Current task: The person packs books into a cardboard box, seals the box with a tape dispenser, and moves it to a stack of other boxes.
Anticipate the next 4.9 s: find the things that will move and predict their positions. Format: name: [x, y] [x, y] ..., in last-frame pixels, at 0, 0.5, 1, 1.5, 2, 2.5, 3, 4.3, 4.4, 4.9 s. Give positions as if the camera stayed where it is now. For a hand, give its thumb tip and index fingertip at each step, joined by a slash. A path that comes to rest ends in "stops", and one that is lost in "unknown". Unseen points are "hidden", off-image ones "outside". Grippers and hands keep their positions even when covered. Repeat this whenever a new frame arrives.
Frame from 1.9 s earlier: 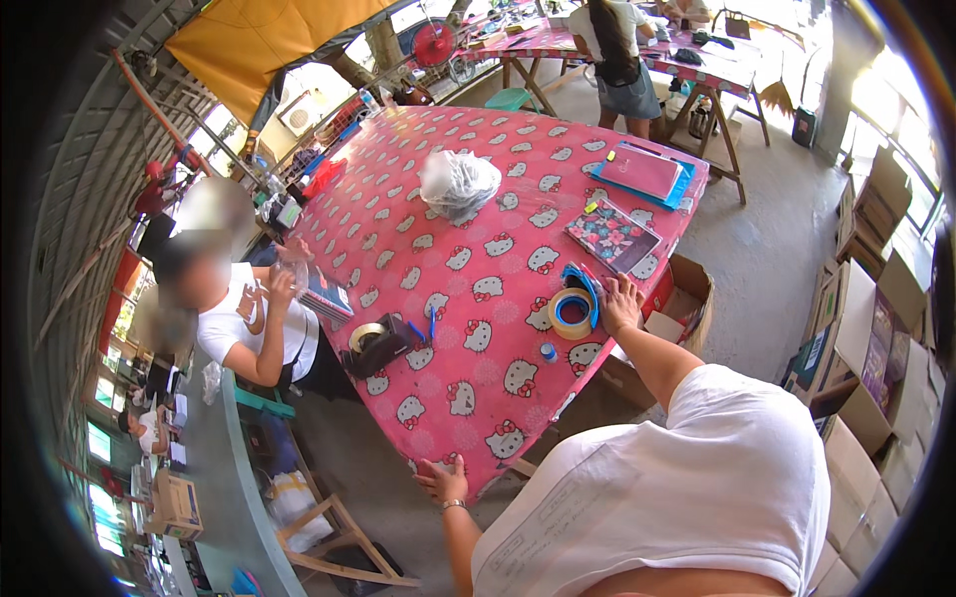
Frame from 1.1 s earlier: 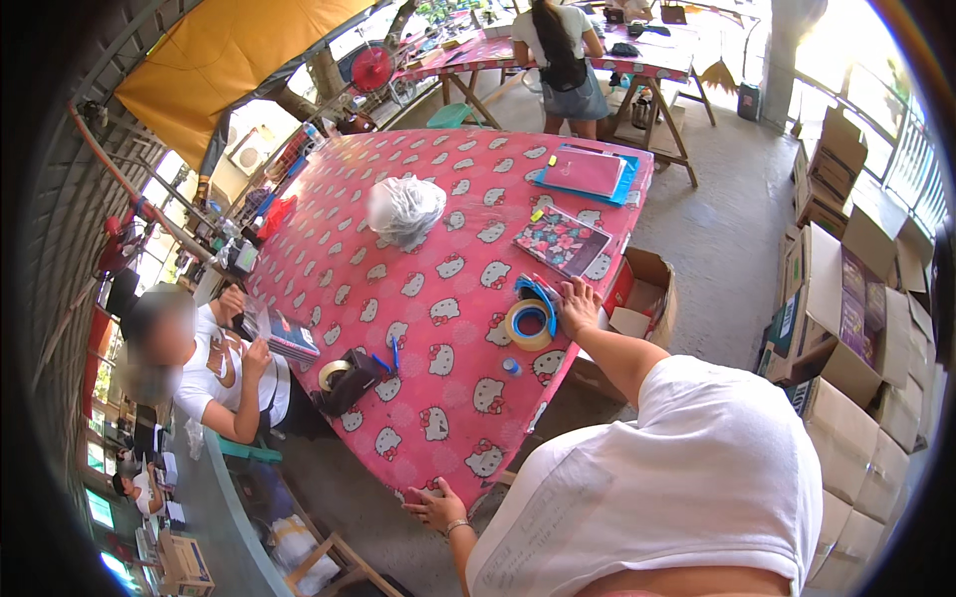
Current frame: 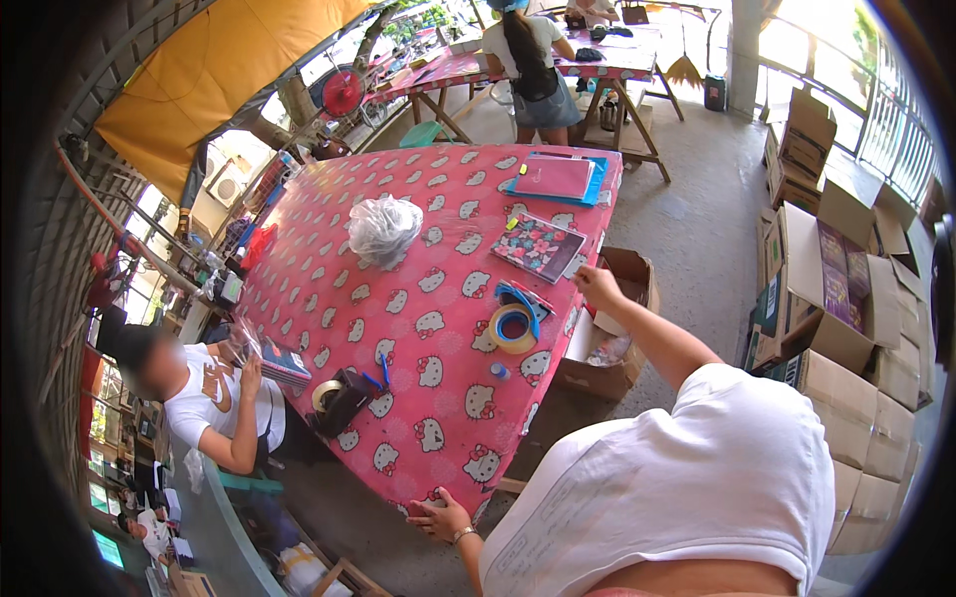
left hand: [441, 489]/[410, 503] [443, 488]/[412, 501] [406, 501]/[412, 519] [401, 501]/[426, 520] [403, 496]/[424, 511] [400, 500]/[423, 513] [397, 503]/[419, 519] [401, 497]/[421, 516] [401, 499]/[423, 518] [404, 506]/[427, 521]
right hand: [574, 276]/[578, 276] [553, 280]/[572, 265] [544, 288]/[564, 271] [543, 288]/[566, 271] [567, 209]/[574, 178] [676, 112]/[681, 96] [677, 110]/[680, 90] [738, 180]/[743, 191] [710, 196]/[721, 215] [564, 287]/[576, 264]

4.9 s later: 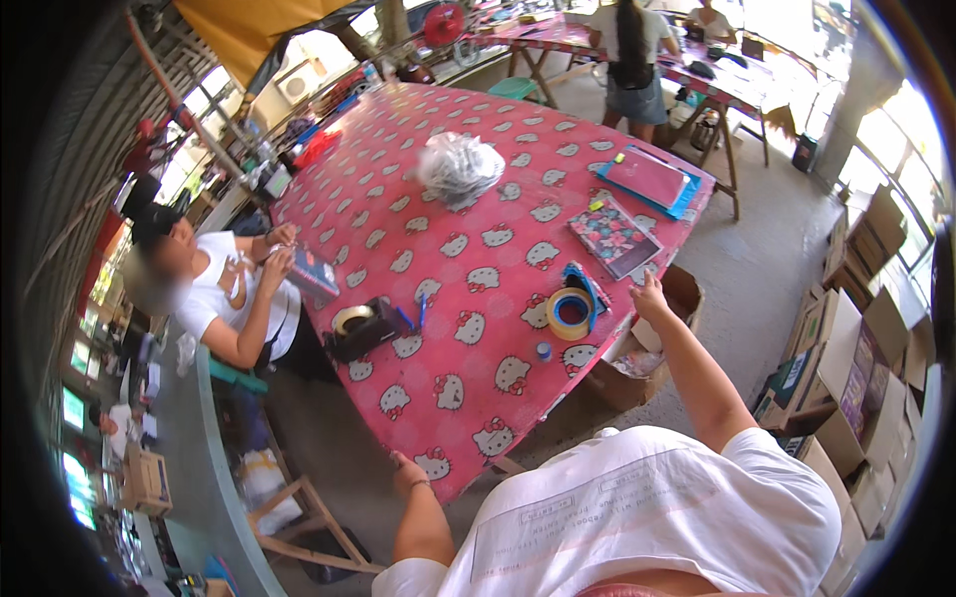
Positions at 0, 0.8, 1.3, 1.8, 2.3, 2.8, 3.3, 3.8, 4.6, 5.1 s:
left hand: [395, 451]/[411, 471] [398, 450]/[414, 469] [398, 454]/[410, 471] [400, 450]/[415, 472] [398, 452]/[415, 471] [396, 450]/[414, 470] [398, 450]/[414, 470] [398, 450]/[415, 471] [397, 450]/[412, 471] [368, 431]/[380, 415]

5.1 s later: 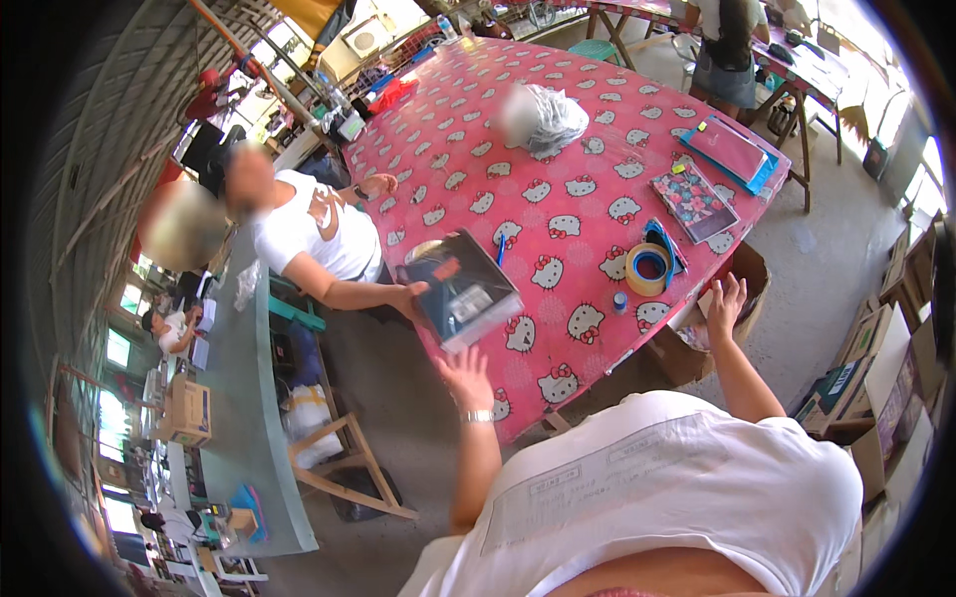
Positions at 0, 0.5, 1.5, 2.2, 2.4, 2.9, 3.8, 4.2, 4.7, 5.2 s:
plastic-wrapped pack of books: [459, 290] [510, 320] [619, 373] [872, 456] hidden [906, 451] hidden hidden hidden hidden
brown cardboard box with red dot: [872, 381] [872, 381] [872, 381] [872, 381] [872, 381] [872, 381] [908, 418] [918, 412] [905, 425] [894, 403]
left hand: [438, 362]/[451, 349] [496, 351]/[505, 346] [602, 371]/[612, 377] [793, 401]/[787, 401] [792, 381]/[785, 383] [850, 320]/[844, 325] [937, 333]/[931, 309] [935, 312]/[927, 321] [883, 421]/[901, 395] [884, 344]/[874, 324]
right hand: [715, 283]/[729, 273] [648, 350]/[652, 323] [644, 420]/[663, 363] [868, 468]/[886, 466] unknown

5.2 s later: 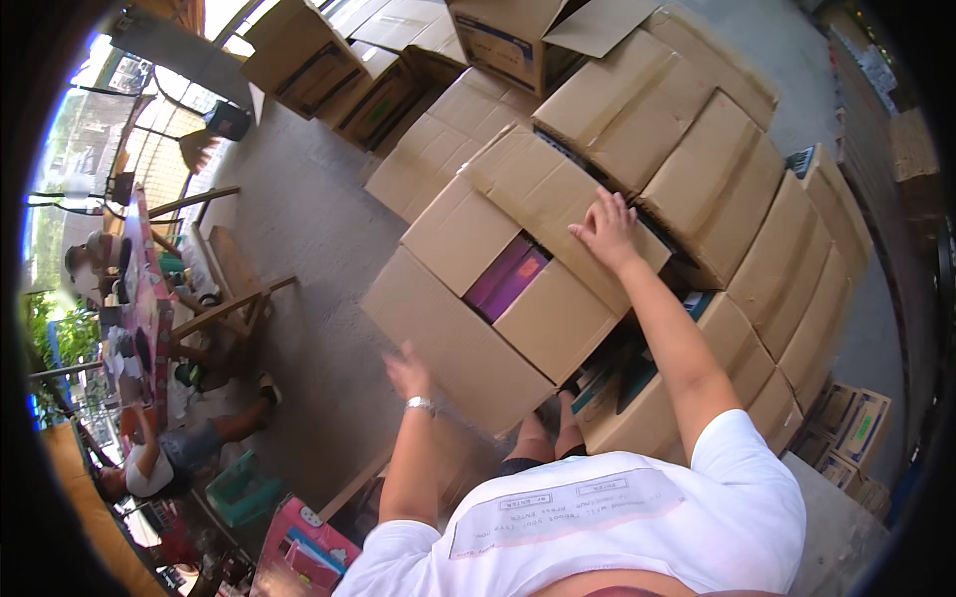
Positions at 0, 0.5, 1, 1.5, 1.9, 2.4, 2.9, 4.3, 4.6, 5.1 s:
blue handheld tape dispenser: outside outside outside outside outside outside [318, 403] [584, 247] [574, 259] [567, 256]
brown cardboard box with red dot: [512, 269] [536, 253] [532, 258] [536, 264] [545, 254] [546, 250] [536, 266] [526, 249] [515, 239] [515, 239]
left hand: [424, 333]/[400, 340] [473, 224]/[430, 204] [536, 276]/[499, 235] [555, 250]/[540, 218] [355, 496]/[336, 505] outside [345, 425]/[326, 421] [543, 288]/[532, 240] [526, 223]/[552, 247] [543, 231]/[552, 236]
right hand: [580, 229]/[600, 216] [567, 215]/[610, 169] [561, 223]/[601, 175] [567, 269]/[572, 241] [581, 248]/[585, 221] [584, 237]/[588, 211] [564, 269]/[572, 243] [583, 258]/[603, 221] [572, 280]/[584, 239] [566, 277]/[572, 224]

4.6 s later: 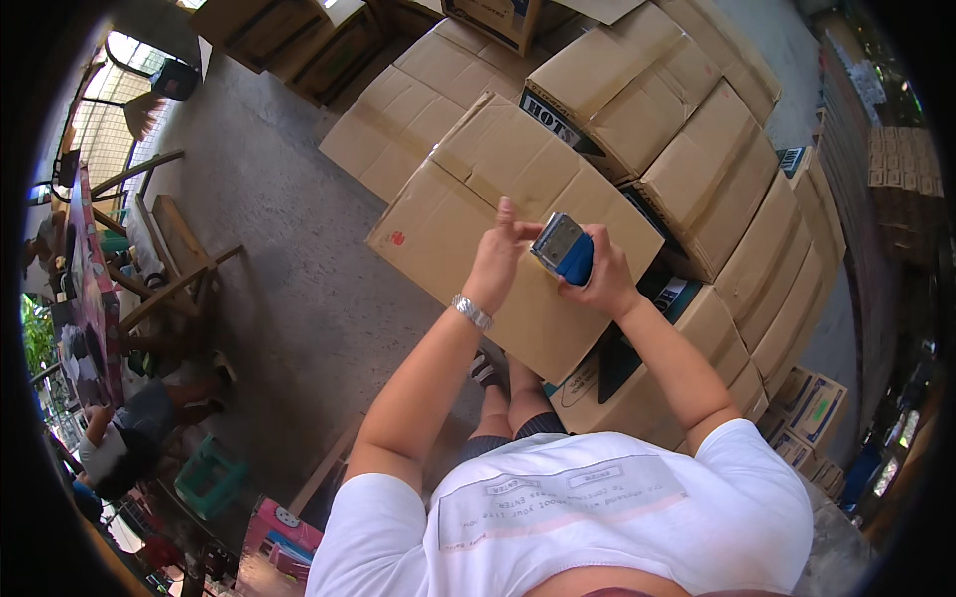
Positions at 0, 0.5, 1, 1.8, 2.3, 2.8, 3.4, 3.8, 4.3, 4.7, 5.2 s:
blue handheld tape dispenser: [565, 249] [557, 246] [498, 204] [470, 186] [615, 299] [656, 347] [670, 295] [555, 263] [713, 172] stops
brown cardboard box with red dot: [512, 231] [512, 231] [512, 231] [512, 231] [507, 251] [516, 236] [508, 233] [508, 252] [518, 235] [527, 241] [473, 254]
left hand: [512, 207]/[536, 231] [531, 216]/[539, 221] [461, 163]/[469, 170] [475, 277]/[448, 249] [531, 289]/[507, 237] [605, 338]/[623, 308] [625, 341]/[640, 313] [454, 333]/[428, 304] [399, 186]/[407, 188] [522, 105]/[506, 105] [432, 138]/[434, 145]
right hand: [562, 273]/[580, 229] [556, 270]/[572, 214] [503, 236]/[499, 183] [431, 178]/[438, 157] [592, 296]/[587, 260] [627, 337]/[637, 323] [662, 304]/[681, 255] [560, 289]/[563, 249] [700, 189]/[712, 179] [663, 266]/[648, 262] [628, 268]/[604, 254]

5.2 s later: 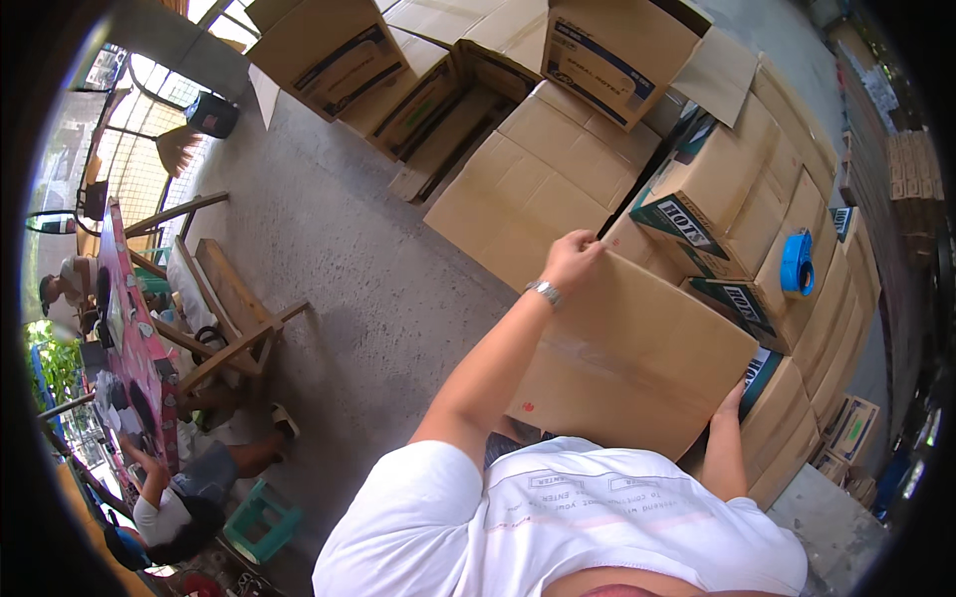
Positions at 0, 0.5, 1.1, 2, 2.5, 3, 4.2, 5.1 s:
brown cardboard box with red dot: [627, 351] [457, 289] [417, 255] [358, 191] [391, 156] [420, 140] [432, 147] [435, 150]
left hand: [601, 245]/[595, 247] [360, 204]/[369, 206] [331, 235]/[348, 266] [282, 230]/[307, 231] [320, 242]/[341, 233] [371, 198]/[380, 209] [367, 154]/[369, 159] [363, 155]/[369, 161]
right hand: [743, 355]/[723, 342] [562, 241]/[558, 237] [546, 218]/[526, 230] [442, 135]/[462, 155] [421, 88]/[442, 100] [456, 91]/[474, 99] [480, 86]/[508, 87] [480, 88]/[508, 89]

